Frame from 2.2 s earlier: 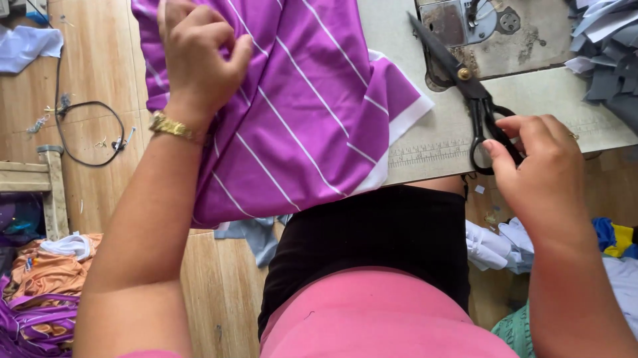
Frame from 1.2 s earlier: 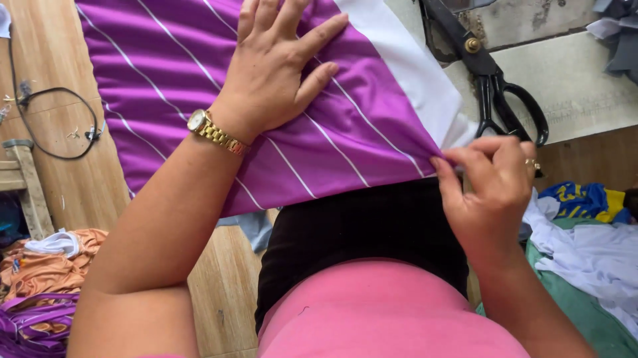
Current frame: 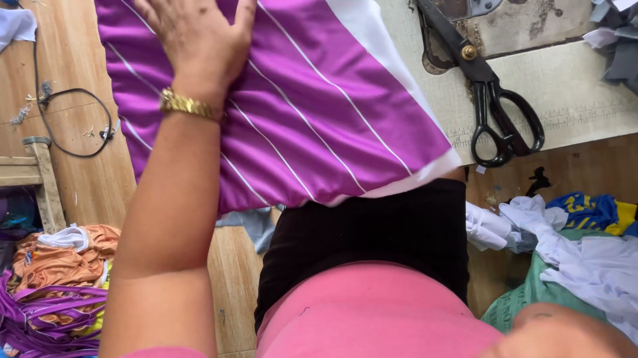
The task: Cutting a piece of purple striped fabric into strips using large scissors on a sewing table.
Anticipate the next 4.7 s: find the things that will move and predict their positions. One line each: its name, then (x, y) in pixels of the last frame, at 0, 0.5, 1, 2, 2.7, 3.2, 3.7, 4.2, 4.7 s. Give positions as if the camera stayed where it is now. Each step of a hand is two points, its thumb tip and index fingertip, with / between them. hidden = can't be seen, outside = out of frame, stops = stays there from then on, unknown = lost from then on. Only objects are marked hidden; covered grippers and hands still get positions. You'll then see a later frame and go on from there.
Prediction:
purple fabric with white stripes and border: (264, 94) (276, 82) (280, 85) (266, 103) (271, 103) stops
large black scissors: (480, 70) (480, 70) (483, 76) (519, 221) (500, 214) (504, 223) (493, 206) (496, 195) (493, 185)
left hand: outside (373, 83)/(382, 23) outside (336, 48)/outside (344, 91)/outside (343, 95)/outside (345, 98)/outside (346, 100)/outside (345, 102)/outside

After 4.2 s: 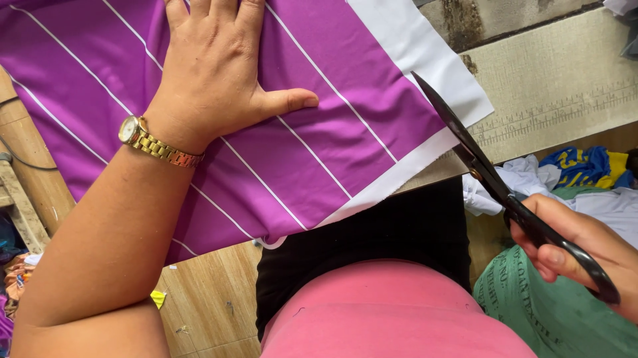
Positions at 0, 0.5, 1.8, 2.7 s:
large black scissors: (498, 189) (495, 182) (459, 122) (508, 107)
right hand: (538, 245)/(517, 246) (532, 236)/(514, 241) (487, 178)/(504, 192) (530, 188)/(530, 167)

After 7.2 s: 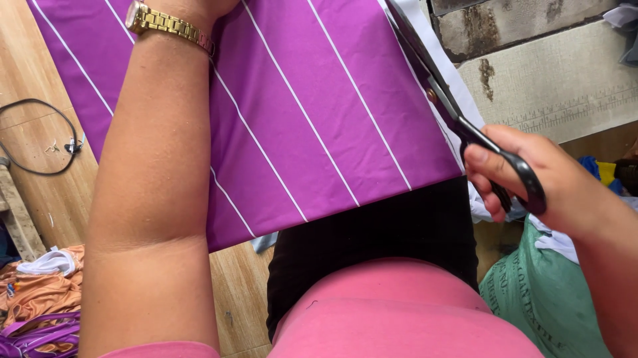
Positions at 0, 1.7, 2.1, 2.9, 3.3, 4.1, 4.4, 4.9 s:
large black scissors: (452, 114) (456, 124) (469, 217) (437, 182) (422, 148) (415, 122) (404, 91) (398, 70)
right hand: (467, 152)/(477, 176) (468, 161)/(483, 180) (484, 266)/(490, 275) (445, 237)/(456, 246) (430, 195)/(445, 214) (417, 163)/(446, 192) (407, 126)/(421, 154) (400, 101)/(419, 133)

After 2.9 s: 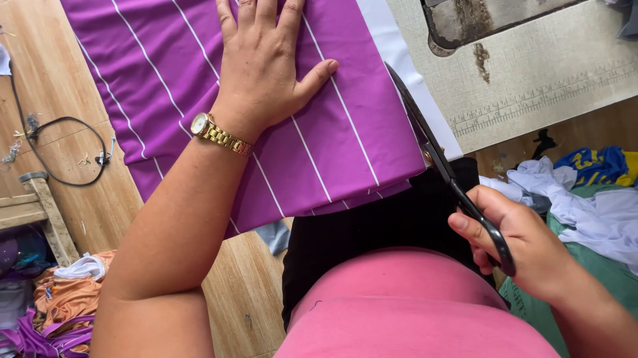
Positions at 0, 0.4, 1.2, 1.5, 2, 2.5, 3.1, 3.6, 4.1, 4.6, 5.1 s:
large black scissors: (444, 167) (426, 133) (417, 106) (404, 76) (397, 57) (392, 35) (374, 6) outside (377, 2) outside outside
left hand: (340, 61)/outside (340, 61)/outside (338, 62)/outside (340, 61)/outside (341, 66)/outside (371, 102)/(377, 29) (373, 112)/(381, 38) (375, 118)/(388, 43) (392, 157)/(406, 82) (399, 168)/(411, 93) (401, 177)/(417, 104)
right hand: (454, 220)/(466, 229) (436, 178)/(453, 196) (421, 145)/(451, 172) (408, 110)/(425, 136) (400, 85)/(421, 116) (389, 56)/(414, 90) (369, 28)/(399, 62) (366, 11)/(394, 42) (385, 31)/(410, 63) (384, 19)/(409, 66) outside/(393, 45)

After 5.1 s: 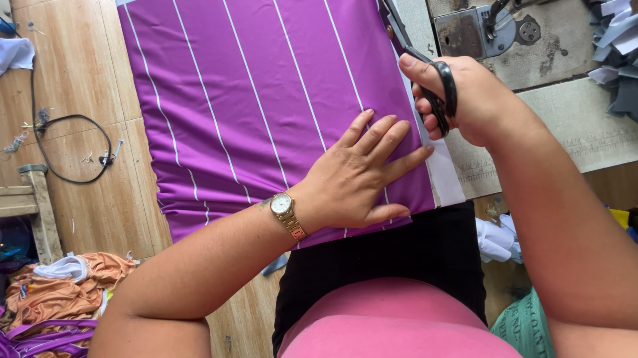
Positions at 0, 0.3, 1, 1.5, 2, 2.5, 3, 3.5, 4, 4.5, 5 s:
purple fabric with white stripes and border: (279, 127) (280, 127) (279, 128) (277, 127) (282, 129) (300, 148) (295, 118) (288, 102) (280, 107) (282, 117) (277, 116)
large black scissors: (403, 42) (401, 33) (420, 33) (414, 25) (432, 81) (445, 108) (439, 149) (451, 117) (487, 247) (470, 249) (468, 231)
left hand: (412, 213)/(432, 149) (415, 217)/(433, 151) (414, 218)/(434, 152) (416, 218)/(436, 149) (260, 31)/(190, 0) (360, 133)/(349, 89) unknown
right hand: (401, 55)/(416, 96) (398, 40)/(412, 86) (395, 12)/(411, 53) (388, 16)/(411, 42) (443, 129)/(459, 145) (440, 176)/(466, 145) (436, 215)/(447, 187) (445, 188)/(452, 160) (533, 312)/(489, 299) (481, 306)/(484, 310) (481, 287)/(488, 293)

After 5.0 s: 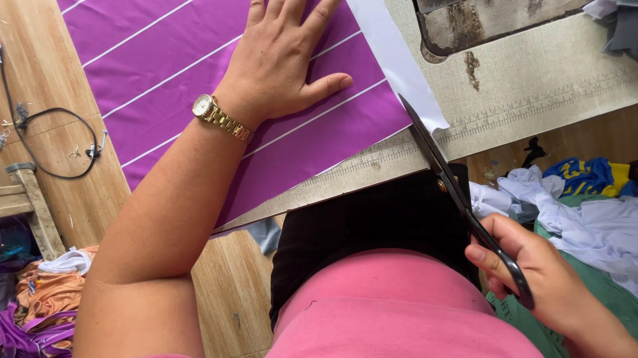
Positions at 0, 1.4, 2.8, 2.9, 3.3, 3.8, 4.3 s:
purple fabric with white stripes and border: (239, 85) (249, 107) (243, 97) (242, 98) (242, 97) (241, 98) (239, 106)
large black scissors: (456, 194) (460, 204) (427, 163) (431, 166) (434, 172) (423, 143) (422, 147)
left hand: (357, 79)/outside (366, 115)/(313, 4) (368, 115)/(313, 2) (368, 115)/(313, 2) (369, 114)/(312, 4) (369, 115)/(311, 3) (378, 138)/(324, 29)
right hand: (470, 250)/(477, 255) (475, 260)/(474, 270) (437, 211)/(450, 224) (442, 216)/(451, 227) (446, 222)/(460, 239) (432, 190)/(455, 209) (429, 194)/(452, 215)

